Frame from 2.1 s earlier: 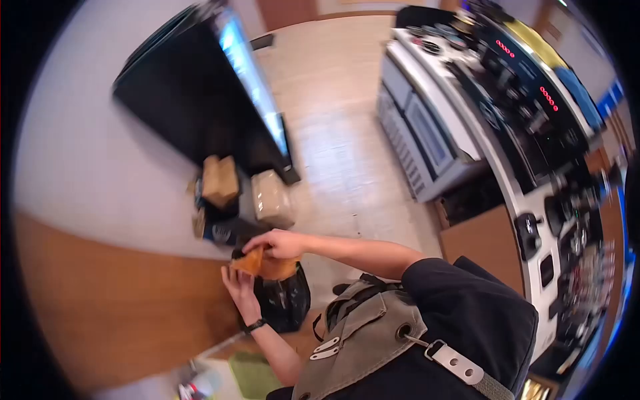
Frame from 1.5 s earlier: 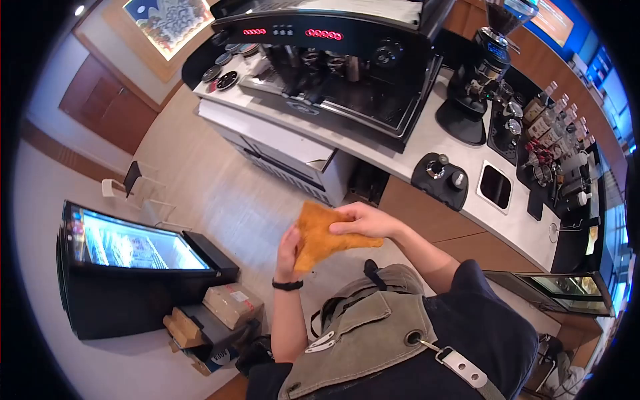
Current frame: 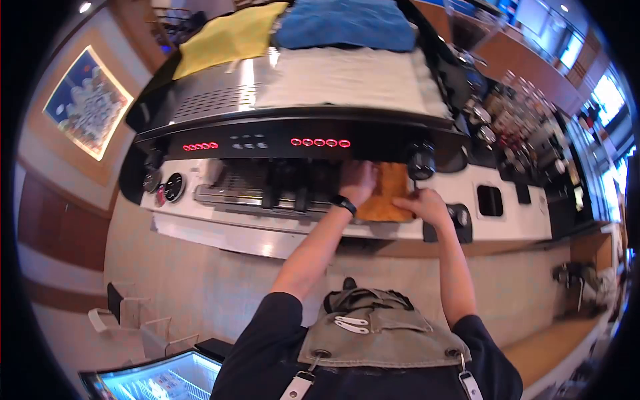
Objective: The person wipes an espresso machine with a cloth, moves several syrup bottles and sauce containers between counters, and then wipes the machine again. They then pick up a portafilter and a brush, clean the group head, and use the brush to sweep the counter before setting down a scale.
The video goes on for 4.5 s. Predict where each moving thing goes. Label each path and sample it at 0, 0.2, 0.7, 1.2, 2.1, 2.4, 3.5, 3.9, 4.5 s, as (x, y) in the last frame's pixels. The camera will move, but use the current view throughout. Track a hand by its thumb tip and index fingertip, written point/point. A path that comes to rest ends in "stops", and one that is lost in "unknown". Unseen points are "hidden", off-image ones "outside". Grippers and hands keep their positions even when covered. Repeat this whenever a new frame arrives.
left hand: (376, 170)/(372, 163) (370, 161)/(366, 153) (386, 179)/(383, 165) (423, 215)/(439, 215) (514, 285)/(507, 286) (521, 267)/(514, 256) (544, 206)/(543, 207) (546, 199)/(544, 205) (544, 129)/(540, 127)
right hand: (397, 202)/(412, 206) (404, 174)/(412, 177) (393, 181)/(393, 169) (423, 239)/(429, 215) (506, 269)/(493, 270) (499, 259)/(486, 257) (536, 228)/(540, 211) (538, 214)/(540, 200) (550, 130)/(549, 128)

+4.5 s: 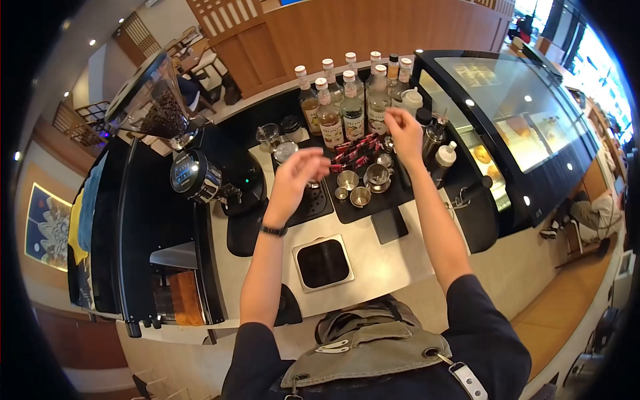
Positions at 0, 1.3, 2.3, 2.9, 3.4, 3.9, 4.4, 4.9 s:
amber syrup bottle: (329, 118) (330, 120) (292, 115) (278, 215) (438, 322) (552, 316) (591, 308) hidden
blue syrup bottle: (352, 110) (355, 114) (358, 100) (405, 239) (477, 357) (530, 377) (563, 359) (578, 361)
brown syrup bottle: (378, 104) (380, 93) (380, 83) (409, 195) (503, 338) (541, 380) (564, 368) (575, 375)
left hand: (316, 160)/(321, 152) (329, 95)/(330, 89) (298, 92)/(299, 90) (235, 211)/(215, 218) (462, 348)/(448, 341) (569, 322)/(568, 315) (600, 311)/(603, 303) unknown
right hand: (387, 116)/(388, 113) (347, 84)/(357, 76) (350, 58)/(361, 56) (433, 217)/(437, 200) (513, 363)/(528, 354) (557, 377)/(560, 379) unknown

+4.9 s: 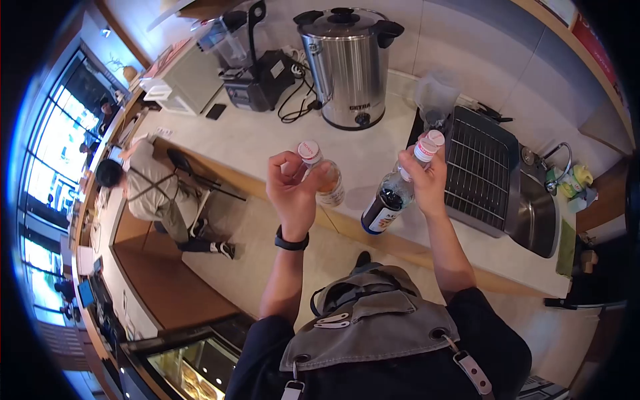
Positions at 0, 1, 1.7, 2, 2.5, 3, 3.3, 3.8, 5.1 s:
amber syrup bottle: (324, 180) (349, 121) (348, 119) (348, 119) (348, 119) (348, 119) hidden hidden hidden
blue syrup bottle: (390, 200) (383, 148) (391, 140) (383, 141) (381, 141) (368, 139) (368, 139) hidden hidden
brown syrup bottle: (410, 168) (406, 128) (408, 125) (402, 118) (401, 121) (391, 128) (391, 128) hidden hidden
left hand: (324, 166)/(300, 159) (353, 104)/(340, 92) (391, 141)/(382, 111) (390, 142)/(380, 118) (391, 143)/(382, 116) (366, 189)/(370, 176) (415, 282)/(431, 271) outside unknown
right hand: (401, 156)/(407, 156) (380, 97)/(386, 100) (375, 104)/(383, 103) (374, 109)/(381, 93) (398, 99)/(386, 91) (423, 229)/(421, 227) (441, 318)/(441, 319) outside unknown

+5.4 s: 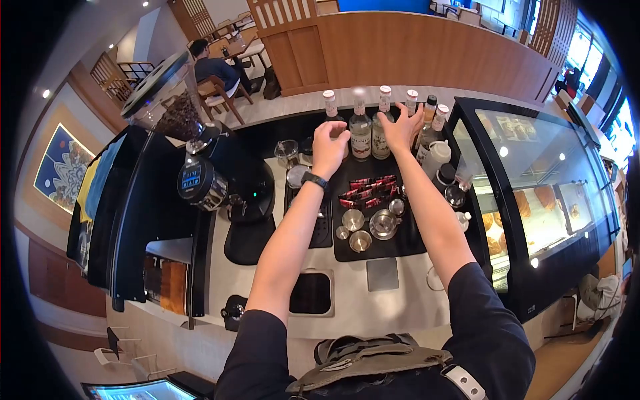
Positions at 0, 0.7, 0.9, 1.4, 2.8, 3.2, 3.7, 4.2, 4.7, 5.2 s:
pair of yellow and clear syrup bottles: (348, 128) (350, 129) (349, 131) (349, 132) (345, 120) (341, 113) (319, 113) (288, 164) outside outside
pale green syrup bottle: (381, 130) (382, 130) (382, 131) (382, 133) (383, 132) (382, 133) (379, 131) (366, 143) (366, 278) outside
white-labelled syrup bottle: (409, 116) (407, 121) (409, 124) (412, 128) (412, 128) (411, 128) (406, 123) (401, 125) (406, 265) outside
left hand: (350, 134)/(342, 125) (366, 104)/(350, 93) (366, 99)/(356, 84) (364, 106)/(355, 96) (355, 89)/(339, 81) (350, 77)/(332, 66) (326, 69)/(308, 57) (292, 98)/(239, 72) outside outside
right hand: (381, 114)/(399, 104) (378, 98)/(392, 95) (380, 100)/(394, 97) (380, 106)/(393, 102) (383, 102)/(396, 101) (382, 102)/(394, 101) (375, 95)/(390, 94) (359, 92)/(378, 87) (357, 279)/(385, 259) outside

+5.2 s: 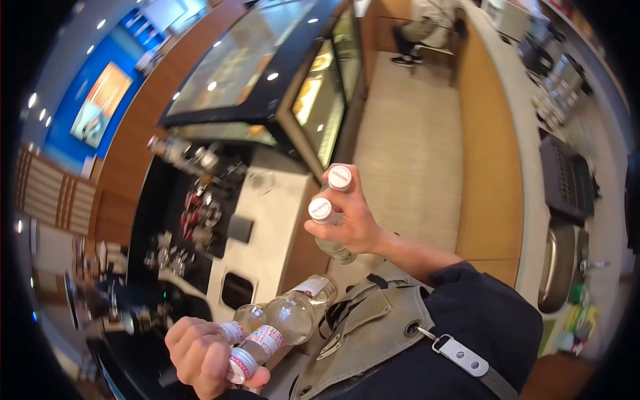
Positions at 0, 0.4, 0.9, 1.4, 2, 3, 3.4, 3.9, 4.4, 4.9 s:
pair of yellow and clear syrup bottles: (275, 322) (436, 152) (480, 75) (498, 39) (521, 50) (526, 53) stops
pale green syrup bottle: (333, 236) (479, 145) (519, 102) (519, 59) (524, 51) (525, 51) (526, 51) (528, 51) (527, 61) (529, 60)
white-labelled syrup bottle: (340, 198) (491, 133) (533, 104) (532, 65) (535, 59) stops
left hand: (283, 380)/(220, 346) (483, 155)/(444, 114) (497, 58)/(489, 44) (510, 31)/(509, 22) (528, 42)/(530, 38) (531, 44)/(535, 43) (532, 45)/(536, 45) (523, 45)/(531, 45) (522, 63)/(532, 62) (521, 58)/(529, 55)
right hand: (310, 226)/(317, 208) (470, 142)/(479, 133) (522, 100)/(527, 101) (525, 59)/(530, 64) (527, 53)/(532, 57) (531, 53)/(534, 58) (532, 52)/(536, 58) (533, 53)/(537, 59) (531, 42)/(543, 56) (533, 53)/(539, 56)

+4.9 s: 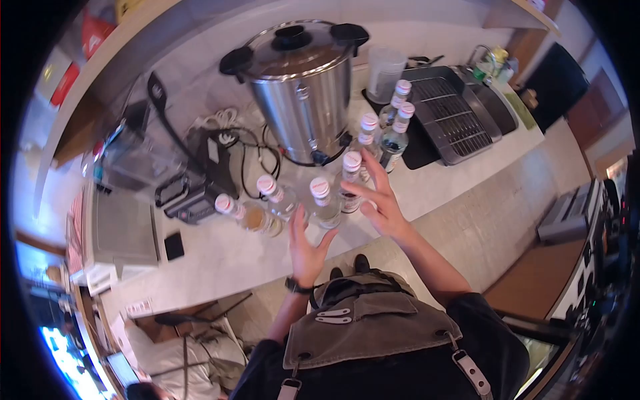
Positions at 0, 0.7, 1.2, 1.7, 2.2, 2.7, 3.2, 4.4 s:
dark red syrup bottle: hidden hidden (567, 377) (567, 377) (567, 377) (567, 377) (570, 369) (603, 314)
left hand: (334, 230)/(301, 206) (499, 214)/(508, 225) (573, 270)/(571, 269) (573, 252)/(568, 255) (586, 289)/(584, 292) unknown
right hand: (360, 204)/(346, 182) (500, 242)/(504, 222) (567, 272)/(561, 265) (583, 263)/(579, 252) (575, 304)/(573, 304) (574, 309)/(572, 309) (578, 302)/(577, 303) (569, 380)/(564, 388)

